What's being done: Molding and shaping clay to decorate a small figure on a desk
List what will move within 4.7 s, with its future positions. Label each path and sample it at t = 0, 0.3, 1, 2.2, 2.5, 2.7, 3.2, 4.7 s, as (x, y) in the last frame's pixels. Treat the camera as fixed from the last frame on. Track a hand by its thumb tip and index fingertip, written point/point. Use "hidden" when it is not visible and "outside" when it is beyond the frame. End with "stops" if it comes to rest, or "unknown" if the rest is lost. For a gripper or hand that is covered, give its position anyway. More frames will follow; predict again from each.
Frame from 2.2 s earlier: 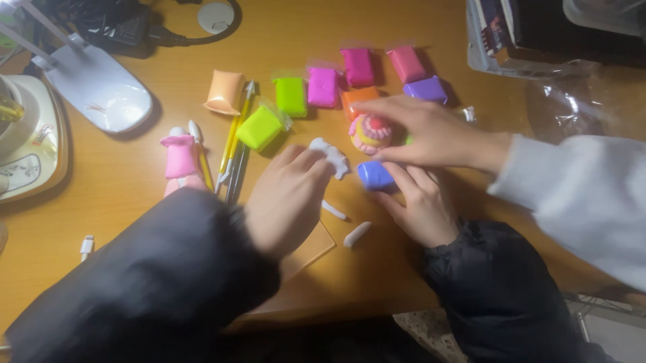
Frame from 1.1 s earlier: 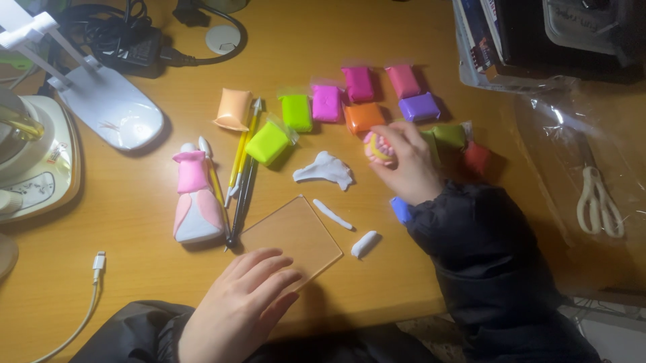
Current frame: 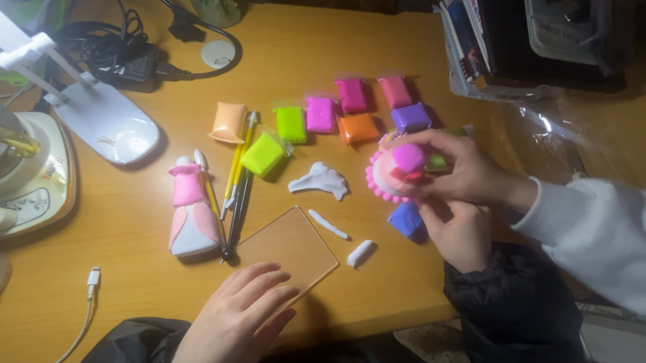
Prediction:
small yellow clay cake with red topping: (391, 140) (391, 140) (391, 140) (391, 140) (398, 145) (398, 145) (406, 163) (419, 199)
pink tiered clay cake with red bow: (398, 171) (398, 171) (375, 188) (359, 165) stops
left hand: (296, 310)/(297, 291) (294, 309)/(296, 289) (298, 321)/(300, 298) (293, 324)/(294, 300) stops
right hand: (404, 195)/(394, 148) (414, 211)/(419, 208) (381, 210)/(379, 165) (357, 174)/(352, 139) (396, 169)/(395, 120) (401, 153)/(394, 127) (407, 173)/(407, 143) (434, 212)/(415, 183)

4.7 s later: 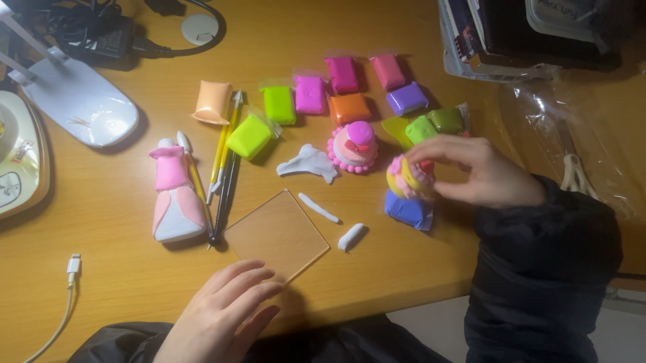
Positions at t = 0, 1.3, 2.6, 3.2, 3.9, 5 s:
small yellow clay cake with red topping: (411, 176) (406, 164) (400, 171) (409, 164) stops
clay figure in pink dress: (176, 191) (176, 191) (176, 191) (176, 191) (180, 190) (235, 205)
thin white clay strip: (318, 208) (318, 208) (318, 208) (318, 208) (302, 193) (328, 172)
left hand: (281, 308)/(282, 286) (276, 312)/(277, 291) (315, 285)/(320, 264) (275, 292)/(280, 284) (195, 161)/(164, 165) (250, 197)/(226, 169)
right hand: (427, 192)/(407, 163) (399, 180)/(398, 146) (394, 188)/(404, 150) (344, 218)/(352, 199) (319, 202)/(308, 180) (334, 200)/(323, 179)

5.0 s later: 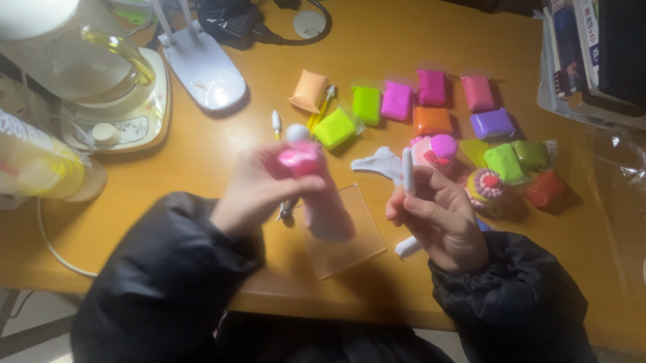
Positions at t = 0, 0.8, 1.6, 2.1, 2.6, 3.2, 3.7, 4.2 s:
clay figure in pink dress: (315, 185) (350, 196) (352, 197) (351, 197) (252, 175) (224, 187) stops
thin white clay strip: (408, 173) (383, 172) hidden hidden (386, 200) (365, 236) (318, 227) (276, 216)
clear square acrylic plate: (344, 236) (344, 236) (344, 236) (344, 236) (344, 236) (344, 236) (330, 231) (341, 247)
left hand: (333, 180)/(315, 150) (348, 189)/(352, 154) (367, 200)/(360, 163) (367, 201)/(360, 163) (258, 151)/(260, 138) (373, 251)/(364, 216) (311, 231)/(310, 231) (267, 228)/(266, 218)
right hand: (408, 201)/(401, 179) (394, 176)/(381, 175) (386, 180)/(378, 175) (387, 181)/(375, 179) (394, 208)/(373, 192) (365, 245)/(365, 231) (355, 282)/(326, 206) (355, 266)/(322, 204)

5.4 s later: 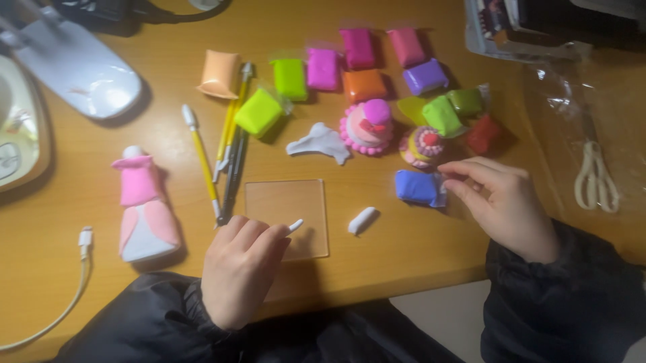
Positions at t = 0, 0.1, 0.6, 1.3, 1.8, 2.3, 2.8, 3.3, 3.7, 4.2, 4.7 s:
thin white clay strip: (294, 226) (301, 222) (309, 214) (301, 215) (298, 215) (297, 217) hidden hidden hidden hidden (295, 221)
yellow plastic spatula: (412, 110) (412, 110) (412, 110) (410, 109) (532, 142) (343, 201) (307, 221) (299, 212) (303, 212) (405, 178) (438, 170)
small white clay piece: hidden hidden hidden hidden hidden hidden hidden hidden hidden (346, 210) (382, 192)
left hand: (283, 235)/(282, 237) (295, 230)/(289, 230) (305, 224)/(299, 219) (291, 225)/(284, 229) (280, 227)/(279, 224) (281, 222)/(279, 231) (284, 217)/(281, 229) (276, 217)/(278, 230) (278, 220)/(280, 232) (309, 229)/(285, 232) (305, 236)/(287, 228)
right hand: (444, 186)/(442, 170) (471, 182)/(465, 166) (461, 159)/(462, 151) (436, 157)/(438, 144) (563, 129)/(576, 124) (326, 179)/(328, 168) (287, 217)/(291, 212) (283, 204)/(287, 204) (292, 198)/(296, 198) (412, 148)/(385, 176) (424, 150)/(417, 161)

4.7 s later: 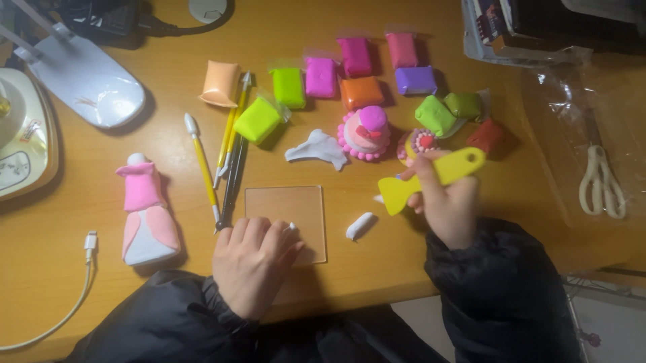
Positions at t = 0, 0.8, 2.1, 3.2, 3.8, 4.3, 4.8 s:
thin white clay strip: (292, 227) (309, 236) (295, 213) (296, 218) (296, 218) (305, 224) (298, 221)
yellow plastic spatula: (431, 176) (508, 163) (450, 186) stops
left hand: (301, 241)/(283, 234) (310, 247)/(313, 227) (294, 223)/(297, 207) (296, 231)/(294, 214) (298, 235)/(295, 206) (293, 230)/(290, 222) (295, 231)/(290, 214)
right hand: (419, 156)/(412, 168) (475, 165)/(507, 172) (310, 221)/(312, 207) (314, 227)/(315, 212) (309, 231)/(310, 215) (308, 241)/(309, 210) (308, 231)/(305, 214)

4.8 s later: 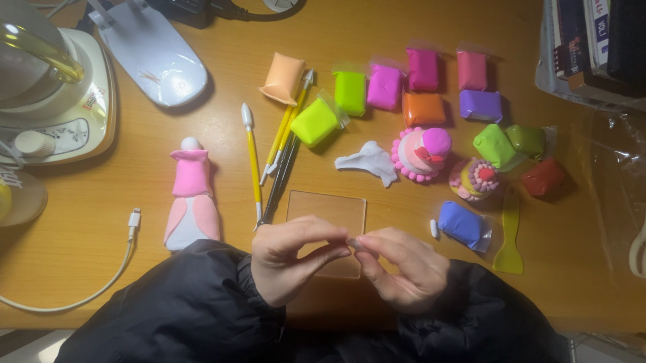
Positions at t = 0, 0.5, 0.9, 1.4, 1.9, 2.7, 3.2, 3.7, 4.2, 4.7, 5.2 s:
clay figure in pink dress: (191, 196) (191, 196) (191, 196) (191, 196) (191, 196) (191, 196) (191, 196) (191, 196) (191, 196) (198, 191) (330, 268)
thin white clay strip: (354, 244) (353, 247) (352, 248) (354, 248) (354, 246) (353, 245) (352, 243) (352, 247) (350, 239) (348, 238) (382, 238)
left hand: (349, 254)/(348, 236) (350, 259)/(351, 233) (351, 259)/(354, 241) (352, 258)/(356, 243) (352, 258)/(355, 242) (350, 256)/(352, 236) (350, 251)/(352, 239) (349, 256)/(350, 246) (213, 184)/(167, 167) (213, 178)/(176, 167) (350, 300)/(335, 237)
right hand: (361, 255)/(363, 238) (359, 255)/(362, 239) (359, 255)/(357, 238) (360, 252)/(360, 236) (361, 248)/(365, 235) (360, 247)/(365, 233) (359, 253)/(366, 232) (353, 251)/(351, 234) (358, 243)/(347, 231) (353, 244)/(344, 228) (390, 251)/(387, 232)

